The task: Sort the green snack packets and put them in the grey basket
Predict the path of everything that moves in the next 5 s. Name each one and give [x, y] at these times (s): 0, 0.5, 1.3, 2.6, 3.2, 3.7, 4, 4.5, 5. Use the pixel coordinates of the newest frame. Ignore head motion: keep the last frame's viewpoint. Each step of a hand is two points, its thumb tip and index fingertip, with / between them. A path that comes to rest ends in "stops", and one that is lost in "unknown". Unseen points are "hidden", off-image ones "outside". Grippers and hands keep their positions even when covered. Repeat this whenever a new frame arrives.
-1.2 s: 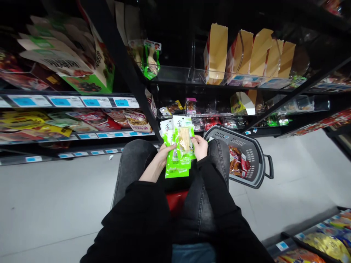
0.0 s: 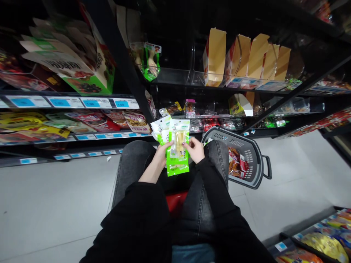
green snack packet: hidden hidden [175, 151] [202, 140] [193, 141] [233, 156] hidden hidden hidden
left hand: [175, 142]/[175, 137] [175, 143]/[174, 140] [173, 140]/[174, 137] [179, 142]/[179, 141] stops
right hand: [186, 142]/[188, 146] [173, 150]/[174, 151] [204, 136]/[208, 137] [202, 135]/[201, 139] [194, 141]/[201, 139] [237, 151]/[238, 151] [209, 140]/[209, 139] [200, 140]/[200, 144] [183, 145]/[192, 136]

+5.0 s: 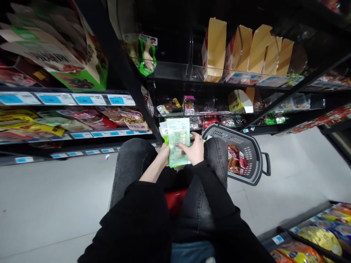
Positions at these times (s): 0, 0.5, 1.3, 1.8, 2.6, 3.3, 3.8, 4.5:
green snack packet: hidden hidden [178, 146] [181, 139] [186, 139] [241, 143] hidden hidden
left hand: [178, 141]/[179, 138] [170, 135]/[173, 134] [178, 140]/[180, 139] [179, 141]/[182, 140] [180, 142]/[181, 141] [174, 138]/[176, 138] [178, 141]/[179, 140] [180, 142]/[183, 144]
right hand: [181, 143]/[190, 134] [208, 134]/[212, 134] [183, 143]/[187, 148] [190, 140]/[189, 143] [184, 144]/[188, 138] [243, 142]/[242, 144] unknown

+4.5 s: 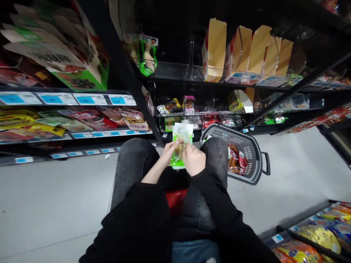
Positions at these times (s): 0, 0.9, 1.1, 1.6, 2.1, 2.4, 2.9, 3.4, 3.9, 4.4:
left hand: [181, 142]/[183, 144] [179, 143]/[175, 131] [183, 146]/[181, 138] [182, 145]/[185, 141] [182, 144]/[182, 140] [180, 142]/[180, 139] [183, 144]/[181, 135] [182, 145]/[182, 140] stops
right hand: [186, 150]/[185, 147] [209, 139]/[210, 140] [196, 142]/[195, 141] [185, 148]/[189, 142] [190, 144]/[191, 143] [209, 140]/[208, 137] [185, 149]/[187, 145] [190, 146]/[195, 143] [193, 143]/[194, 142] [184, 150]/[193, 142]

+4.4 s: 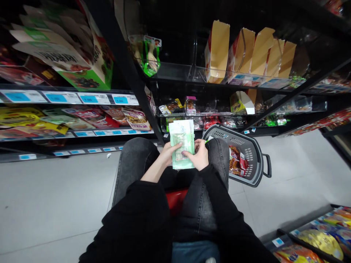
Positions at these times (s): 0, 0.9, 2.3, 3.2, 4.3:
green snack packet: [182, 145] [183, 136] [229, 154] stops
right hand: [185, 151]/[194, 142] [187, 150]/[186, 151] [185, 149]/[190, 145] [183, 152]/[183, 153] [192, 145]/[190, 149]

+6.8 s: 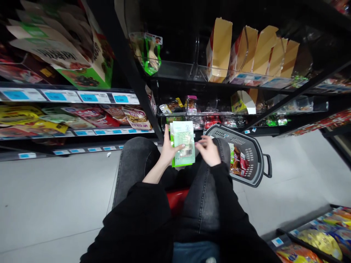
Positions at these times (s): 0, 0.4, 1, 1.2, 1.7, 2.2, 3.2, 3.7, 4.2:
right hand: [200, 145]/[203, 141] [201, 142]/[203, 147] [191, 146]/[195, 143] [207, 140]/[208, 143] [192, 145]/[191, 147] [197, 144]/[198, 149] [193, 146]/[192, 148] [181, 154]/[180, 155] [187, 150]/[188, 151]

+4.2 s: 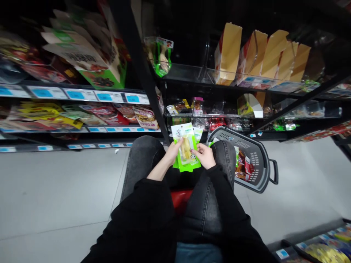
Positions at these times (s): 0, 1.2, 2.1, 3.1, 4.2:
stack of green snack packets: [186, 148] [182, 138] [182, 137] [182, 138] [185, 144]
left hand: [183, 137]/[186, 139] [181, 146]/[181, 146] [181, 143]/[182, 142] [183, 143]/[183, 140] [187, 149]/[187, 144]
right hand: [191, 150]/[193, 151] [182, 147]/[184, 143] [183, 144]/[182, 144] [184, 142]/[185, 146] [191, 133]/[190, 130]

